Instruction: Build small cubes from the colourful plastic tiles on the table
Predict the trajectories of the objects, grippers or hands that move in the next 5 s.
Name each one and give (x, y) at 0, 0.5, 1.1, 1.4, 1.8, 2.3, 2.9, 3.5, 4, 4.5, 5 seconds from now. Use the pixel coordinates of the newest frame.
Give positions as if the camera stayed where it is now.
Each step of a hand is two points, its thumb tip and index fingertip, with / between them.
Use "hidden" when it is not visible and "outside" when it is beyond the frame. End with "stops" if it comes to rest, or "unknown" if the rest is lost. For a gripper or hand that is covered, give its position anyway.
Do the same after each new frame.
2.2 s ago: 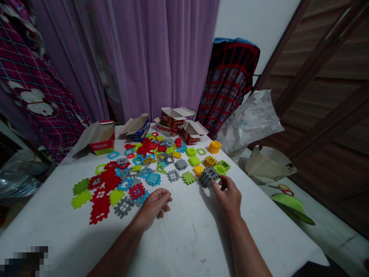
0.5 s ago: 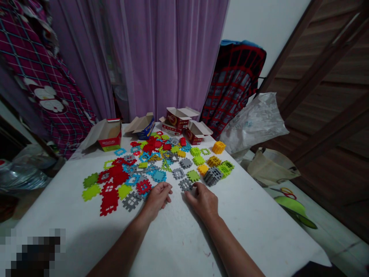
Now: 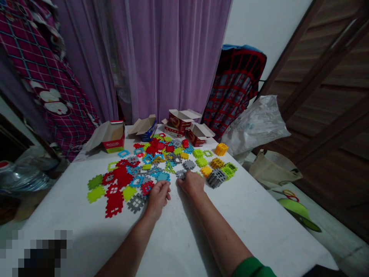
light grey window tile: (180, 174) (180, 175) (210, 197) (208, 196) (208, 196) (209, 196) (209, 196) (222, 175) (219, 173) stops
right hand: (180, 179)/(186, 177) (181, 182)/(187, 178) (210, 206)/(217, 198) (210, 205)/(217, 202) (210, 204)/(216, 199) (211, 204)/(216, 201) (211, 203)/(216, 201) (223, 182)/(228, 180) (220, 178)/(226, 177) (201, 194)/(204, 192) (180, 187)/(185, 186)

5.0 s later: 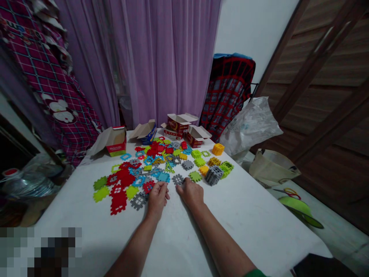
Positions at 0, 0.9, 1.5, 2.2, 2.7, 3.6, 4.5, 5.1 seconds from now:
grey cut-out tile: hidden hidden (172, 157) (172, 175) (177, 184) (180, 176) stops
left hand: (168, 182)/(166, 186) (170, 182)/(169, 186) (176, 166)/(177, 164) (173, 168)/(170, 175) (175, 172)/(173, 180) (152, 186)/(154, 183) (152, 186)/(154, 183) (164, 165)/(166, 163)
right hand: (179, 185)/(185, 184) (181, 189)/(180, 190) (183, 187)/(182, 190) (180, 184)/(183, 177) (180, 187)/(182, 184) (182, 181)/(185, 179) (181, 182)/(185, 180) (187, 177)/(189, 184)

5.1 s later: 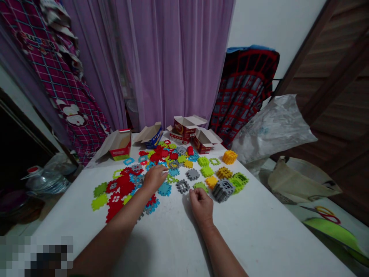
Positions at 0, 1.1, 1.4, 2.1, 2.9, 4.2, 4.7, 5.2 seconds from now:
grey cut-out tile: (165, 169) (170, 193) (176, 194) (174, 197) (183, 187) stops
left hand: (166, 174)/(169, 171) (169, 189)/(168, 192) (173, 196)/(172, 196) (173, 195)/(169, 199) (153, 182)/(152, 184) (155, 185)/(155, 184) stops
right hand: (191, 190)/(193, 199) (181, 198)/(181, 192) (183, 193)/(182, 193) (185, 193)/(185, 191) (183, 191)/(189, 191) (229, 191)/(237, 191) (229, 191)/(235, 190) (228, 191)/(235, 187)

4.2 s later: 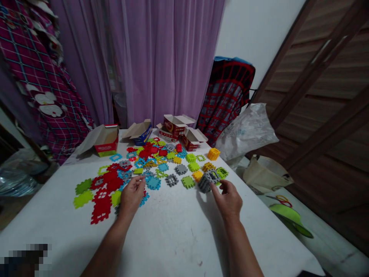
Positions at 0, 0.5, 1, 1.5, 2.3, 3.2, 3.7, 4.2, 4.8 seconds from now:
red lattice tile: (137, 193) (137, 193) (137, 193) (137, 193) (138, 192) (162, 188) (164, 192) (165, 192) (170, 190)
left hand: (146, 179)/(145, 179) (147, 179)/(145, 179) (147, 179)/(145, 179) (133, 177)/(132, 176) (136, 197)/(139, 193) (159, 191)/(158, 192) (160, 194)/(161, 195) (162, 197)/(163, 198) (168, 194)/(162, 198)
right hand: (213, 182)/(219, 182) (213, 182)/(218, 181) (212, 181)/(218, 179) (212, 186)/(213, 184) (164, 205)/(161, 208) (167, 198)/(168, 189) (170, 201)/(171, 193) (169, 201)/(171, 199) (170, 198)/(174, 195)

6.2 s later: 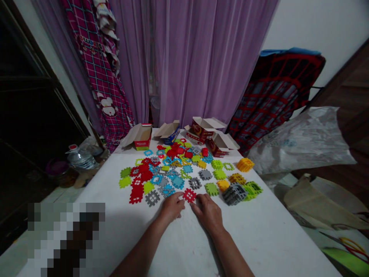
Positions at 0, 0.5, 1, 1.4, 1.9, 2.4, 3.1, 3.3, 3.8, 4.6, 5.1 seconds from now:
red lattice tile: (189, 195) (194, 197) (199, 198) stops
red window tile: (137, 182) (137, 182) (137, 182) (137, 182) hidden hidden hidden hidden (146, 178) (161, 182) (183, 195)
solid red tile: (137, 191) (137, 191) (137, 191) (137, 191) (142, 187) (146, 184) (154, 180) (154, 178) hidden hidden hidden
left hand: (184, 200)/(183, 193) (188, 202)/(188, 194) (194, 203)/(195, 194) (195, 201)/(193, 190) (150, 190)/(151, 186) (146, 189)/(144, 181) (155, 186)/(152, 176) (154, 182)/(154, 178) (149, 179)/(148, 173) (158, 186)/(164, 181) (172, 195)/(180, 186)
right hand: (193, 202)/(195, 198) (197, 204)/(200, 197) (200, 205)/(205, 205) (200, 202)/(206, 203) (202, 203)/(207, 203) (205, 204)/(206, 202) (205, 204)/(206, 202) (206, 204)/(205, 202) (206, 204)/(205, 202) (202, 203)/(202, 202) (187, 195)/(188, 203)

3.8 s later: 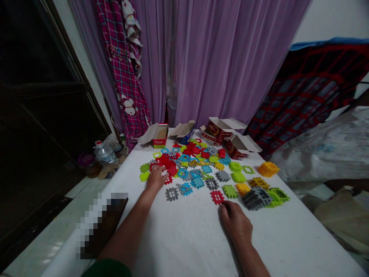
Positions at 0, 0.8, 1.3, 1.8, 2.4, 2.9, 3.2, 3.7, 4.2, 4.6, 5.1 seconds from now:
red window tile: (164, 174) (179, 179) (201, 193) (202, 193) (202, 193) (198, 194) (200, 201) (219, 196) stops
left hand: (167, 175)/(166, 169) (176, 182)/(182, 178) (190, 192)/(198, 184) (200, 193)/(195, 190) (201, 195)/(196, 188) (198, 187)/(198, 188) (203, 192)/(202, 195) (186, 184)/(186, 180) (182, 187)/(182, 183) stops
right hand: (224, 204)/(223, 203) (220, 203)/(219, 202) (206, 193)/(206, 201) (207, 193)/(207, 199) (209, 192)/(207, 196) (208, 200)/(206, 190) (208, 210)/(205, 201) (220, 203)/(225, 205) stops

